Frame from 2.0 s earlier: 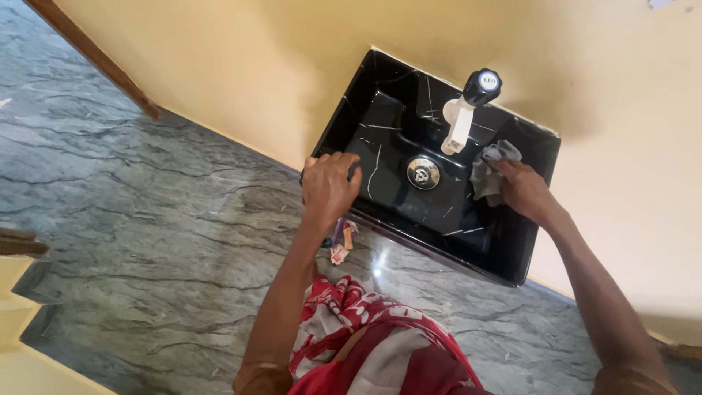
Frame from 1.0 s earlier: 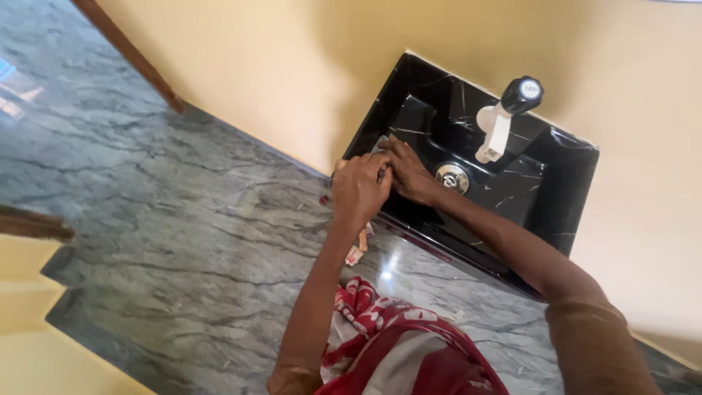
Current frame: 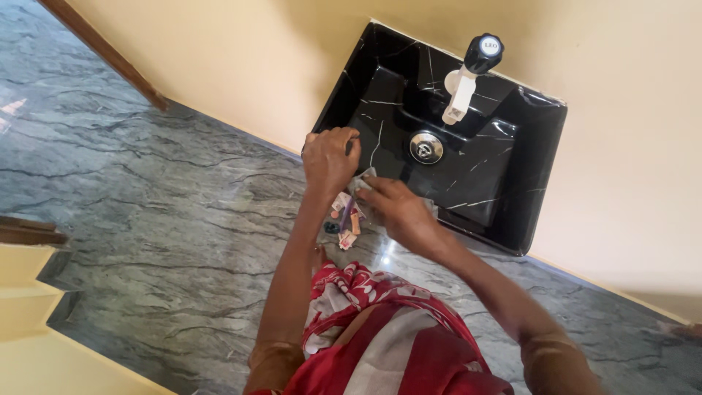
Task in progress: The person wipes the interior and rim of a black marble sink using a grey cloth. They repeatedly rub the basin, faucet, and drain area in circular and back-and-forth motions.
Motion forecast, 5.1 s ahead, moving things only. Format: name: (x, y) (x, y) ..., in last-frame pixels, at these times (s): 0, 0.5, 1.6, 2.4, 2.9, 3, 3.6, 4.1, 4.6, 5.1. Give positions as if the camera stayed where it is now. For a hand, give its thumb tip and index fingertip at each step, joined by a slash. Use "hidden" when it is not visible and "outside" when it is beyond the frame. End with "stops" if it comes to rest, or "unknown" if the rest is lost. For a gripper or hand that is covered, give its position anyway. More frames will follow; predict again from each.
grey cloth: (373, 192) (476, 230) (533, 203) (552, 148) (517, 230) (498, 226) (360, 180) (290, 155) (317, 130) (359, 53)
left hand: (355, 139)/(354, 136) (345, 134)/(342, 135) (351, 142)/(351, 140) (355, 138)/(356, 136) (349, 142)/(348, 142) (349, 143)/(349, 142) (282, 161)/(289, 153) (305, 194)/(285, 169) (320, 135)/(310, 130) (356, 53)/(349, 46)
right hand: (377, 214)/(363, 191) (484, 252)/(477, 220) (535, 213)/(547, 188) (567, 141)/(547, 141) (496, 245)/(518, 229) (472, 244)/(490, 225) (360, 210)/(346, 182) (302, 185)/(280, 145) (366, 205)/(361, 169) (361, 215)/(360, 183)

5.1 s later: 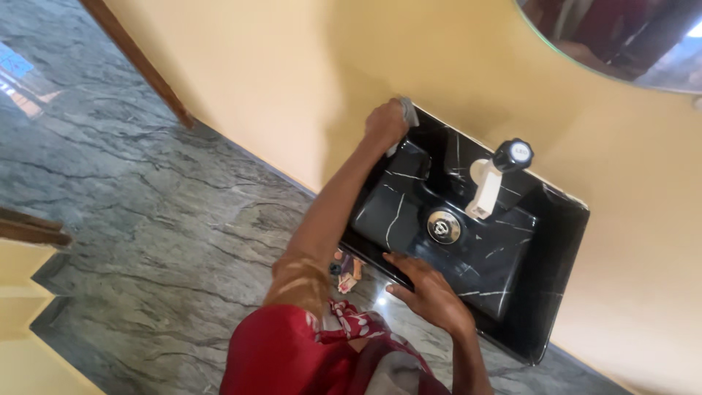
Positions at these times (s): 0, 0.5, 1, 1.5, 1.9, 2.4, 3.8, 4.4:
grey cloth: (405, 118) (400, 131) (357, 178) (378, 178) (399, 127) (395, 147) (415, 165) (406, 157)
left hand: (401, 118)/(396, 110) (392, 141)/(386, 140) (357, 186)/(342, 182) (375, 186)/(369, 170) (398, 130)/(387, 121) (389, 155)/(382, 146) (419, 177)/(411, 148) (363, 179)/(365, 147)
right hand: (388, 291)/(390, 256) (390, 278)/(393, 241) (401, 274)/(400, 242) (404, 280)/(404, 245) (386, 289)/(390, 251) (389, 282)/(395, 249) (460, 256)/(450, 251) (390, 174)/(404, 145)

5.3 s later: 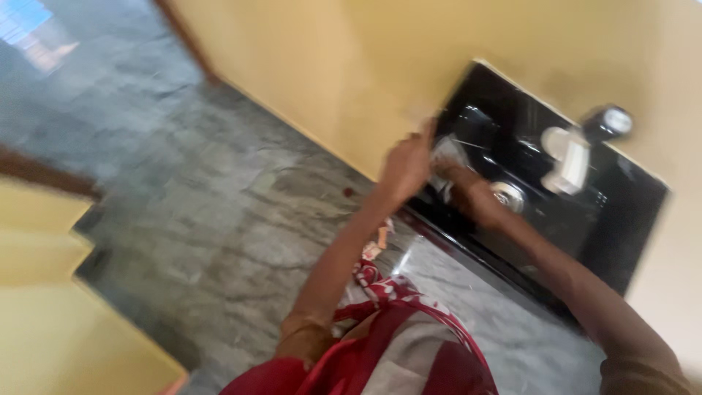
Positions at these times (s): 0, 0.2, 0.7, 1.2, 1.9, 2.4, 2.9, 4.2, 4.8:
grey cloth: (446, 160) (483, 125) (519, 241) (576, 234) (429, 234) (490, 278) (557, 334) (570, 253) (459, 147)
left hand: (432, 158)/(427, 118) (442, 150)/(449, 114) (412, 157)/(415, 119) (443, 175)/(442, 131) (436, 180)/(432, 130) (442, 178)/(439, 129) (437, 175)/(439, 123) (437, 172)/(433, 119) (430, 172)/(429, 123)
right hand: (457, 194)/(436, 170) (472, 140)/(480, 116) (534, 274)/(512, 239) (573, 261)/(569, 228) (434, 251)/(420, 221) (479, 302)/(479, 264) (569, 365)/(556, 319) (551, 269)/(559, 242) (446, 166)/(453, 133)

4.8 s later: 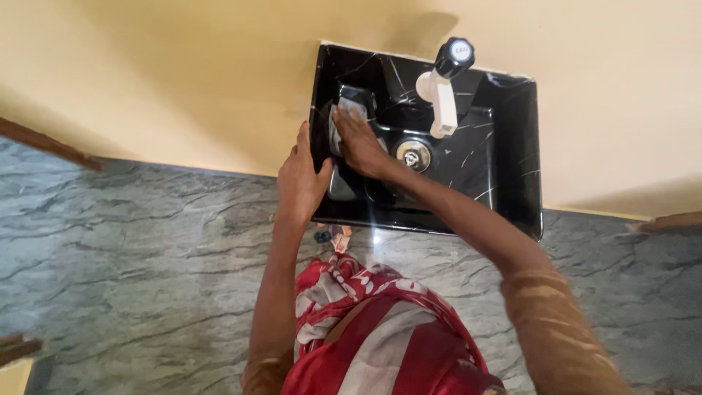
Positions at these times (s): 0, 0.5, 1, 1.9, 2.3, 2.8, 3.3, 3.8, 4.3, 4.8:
grey cloth: (344, 123) (424, 213) (487, 230) (313, 200) (317, 137) (322, 112) (327, 116) (325, 105) (352, 151) (440, 193)
left hand: (328, 161)/(301, 119) (333, 157)/(309, 113) (350, 185)/(351, 162) (320, 205)/(287, 183) (292, 115)/(279, 100) (321, 111)/(301, 88) (324, 121)/(310, 113) (325, 105)/(309, 88) (352, 173)/(351, 133) (445, 220)/(456, 205)
right hand: (344, 145)/(332, 114) (454, 226)/(418, 204) (493, 245)/(475, 228) (352, 247)/(332, 215) (350, 242)/(342, 210) (356, 246)/(345, 222) (486, 302)/(472, 251) outside (691, 386)/outside (545, 261)/(541, 236)

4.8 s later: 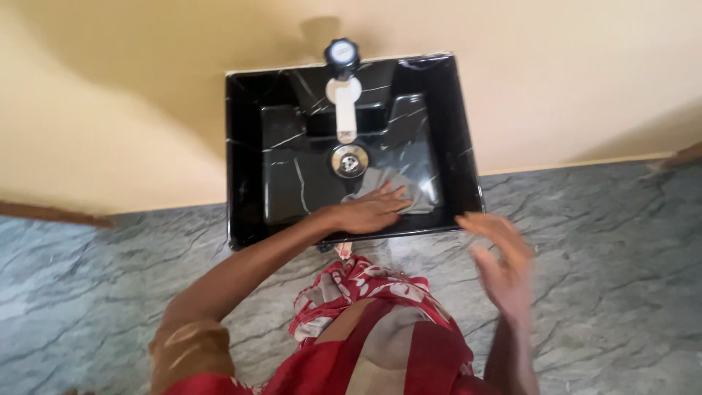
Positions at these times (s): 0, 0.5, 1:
grey cloth: (388, 192) (412, 150) (337, 189)
left hand: (396, 219)/(410, 200) (427, 140)/(421, 111) (332, 211)/(354, 193)
right hand: (476, 249)/(467, 224) (431, 210)/(433, 217) (437, 206)/(439, 211)

